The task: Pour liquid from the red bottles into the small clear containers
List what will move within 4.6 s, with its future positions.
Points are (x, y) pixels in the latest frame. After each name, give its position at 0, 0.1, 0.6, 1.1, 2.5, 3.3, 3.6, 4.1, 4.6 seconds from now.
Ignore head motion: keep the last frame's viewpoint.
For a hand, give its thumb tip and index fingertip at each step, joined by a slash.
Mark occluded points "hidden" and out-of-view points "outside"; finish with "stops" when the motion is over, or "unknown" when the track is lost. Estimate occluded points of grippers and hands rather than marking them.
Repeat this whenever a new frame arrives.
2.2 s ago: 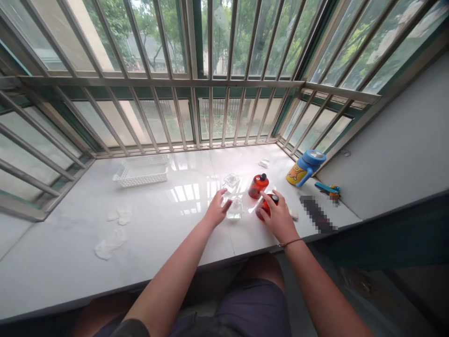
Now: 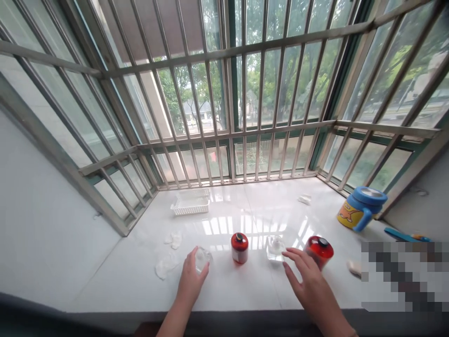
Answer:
clear square glass bottle: (203, 259) (202, 257) (202, 259) (203, 258) (205, 255) (213, 260) stops
red bottle: (318, 252) (318, 252) (318, 252) (318, 252) (305, 242) (286, 223) stops
red bottle: (240, 248) (240, 248) (240, 248) (240, 248) (240, 248) (240, 248) (238, 242) (246, 261) (246, 264)
black bottle cap: (239, 237) (239, 237) (239, 237) (239, 237) (239, 237) (239, 237) (238, 236) (246, 254) (247, 255)
small whitish bottle cap: (201, 255) (200, 252) (200, 254) (202, 254) (204, 251) (211, 254) stops
left hand: (204, 262)/(198, 247) (205, 262)/(199, 247) (205, 262)/(200, 247) (206, 262)/(199, 247) (209, 255)/(208, 246) (214, 256)/(216, 252) (214, 255)/(216, 252) (216, 255)/(207, 254) (215, 258)/(215, 252)
right hand: (284, 263)/(281, 253) (293, 269)/(289, 258) (314, 325)/(306, 310) (299, 297)/(290, 273) (297, 236)/(314, 225) (246, 262)/(254, 240) (230, 250)/(240, 229) (235, 268)/(246, 247) (237, 272)/(247, 252)

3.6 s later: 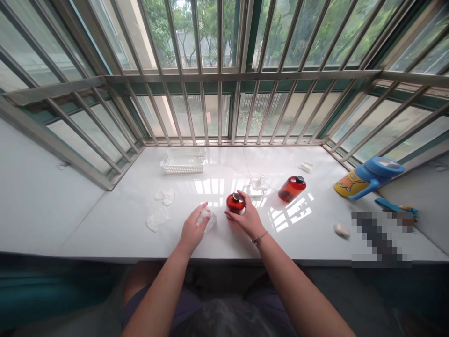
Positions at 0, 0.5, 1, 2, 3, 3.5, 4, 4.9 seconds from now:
red bottle: (235, 204) (241, 222) stops
black bottle cap: (236, 198) (244, 216) stops
small whitish bottle cap: (205, 214) (205, 215) (205, 215) (203, 214) (198, 209) stops
left hand: (209, 216)/(210, 212) (210, 215)/(201, 213) (209, 218)/(209, 212) (211, 219)/(203, 212) stops
right hand: (227, 212)/(238, 192) (230, 228)/(243, 209) (232, 231)/(244, 213) stops

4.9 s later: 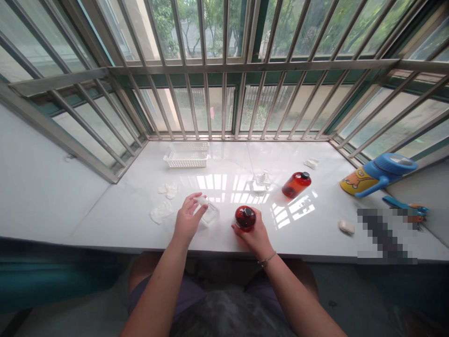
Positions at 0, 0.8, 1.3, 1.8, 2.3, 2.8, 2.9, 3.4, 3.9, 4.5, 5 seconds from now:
left hand: (206, 204)/(205, 204) (202, 203)/(201, 202) (202, 203)/(202, 202) (207, 205)/(205, 203) (169, 203)/(167, 200) (176, 207)/(175, 200) (189, 205)/(189, 199) (244, 221)/(251, 212) (249, 226)/(244, 209) stops

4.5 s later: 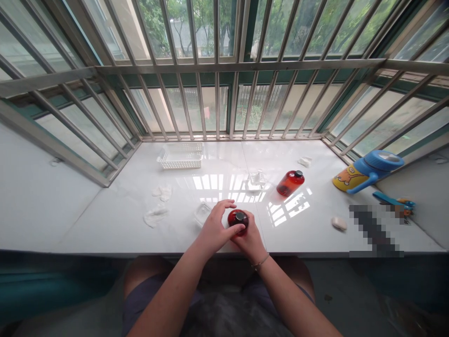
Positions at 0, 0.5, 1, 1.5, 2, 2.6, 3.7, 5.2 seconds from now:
black bottle cap: (240, 216) (240, 216) (240, 217) (240, 215) (240, 215) (241, 217) (241, 217) (178, 218)
left hand: (240, 227)/(237, 209) (242, 225)/(238, 209) (239, 225)/(243, 211) (243, 226)/(240, 209) (242, 223)/(244, 215) (237, 223)/(244, 217) (246, 218)/(244, 219) (177, 212)/(177, 225)

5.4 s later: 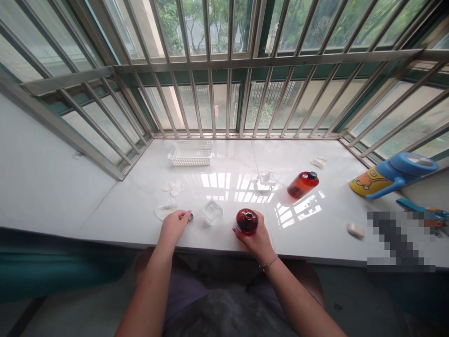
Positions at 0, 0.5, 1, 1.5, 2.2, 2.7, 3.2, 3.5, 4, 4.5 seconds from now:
black bottle cap: (190, 217) (191, 217) (191, 214) (219, 234) (234, 243) (232, 243) (196, 214) (186, 216) hidden hidden
left hand: (190, 211)/(190, 219) (196, 218)/(193, 210) (196, 218)/(194, 213) (227, 242)/(219, 228) (245, 255)/(234, 239) (243, 252)/(233, 239) (202, 218)/(196, 213) (190, 216)/(187, 214) (219, 225)/(205, 200) (214, 219)/(208, 202)
right hand: (236, 229)/(248, 212) (236, 229)/(248, 212) (235, 229)/(249, 212) (259, 244)/(263, 222) (249, 257)/(238, 231) (248, 260)/(240, 233) (250, 260)/(241, 236) (257, 250)/(250, 237) (257, 252)/(250, 241) (254, 257)/(248, 246)

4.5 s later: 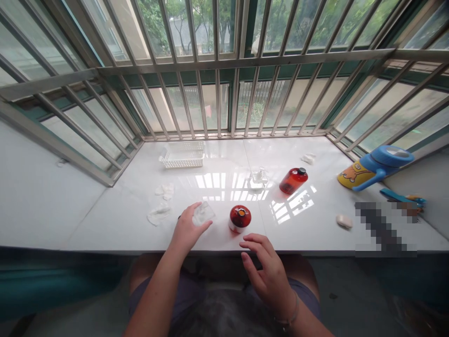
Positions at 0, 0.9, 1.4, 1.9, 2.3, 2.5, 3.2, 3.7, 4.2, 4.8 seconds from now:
clear square glass bottle: (203, 215) (229, 249) (261, 246) (277, 236) (267, 233) (263, 232) (254, 234) stops
red bottle: (239, 219) (239, 219) (239, 219) (232, 217) (229, 220) (223, 224) (224, 235) stops
left hand: (208, 220)/(201, 204) (232, 282)/(237, 231) (237, 241)/(236, 200) (245, 231)/(236, 206) (234, 233)/(228, 207) (232, 238)/(221, 210) (230, 251)/(229, 220) (231, 252)/(230, 222) (234, 258)/(229, 224) (234, 258)/(228, 224)
right hand: (247, 256)/(241, 246) (228, 267)/(235, 227) (253, 260)/(265, 230) (269, 247)/(281, 225) (261, 244)/(270, 221) (259, 246)/(267, 219) (252, 244)/(255, 219) (256, 244)/(251, 218) (258, 244)/(248, 217) (260, 243)/(244, 215)

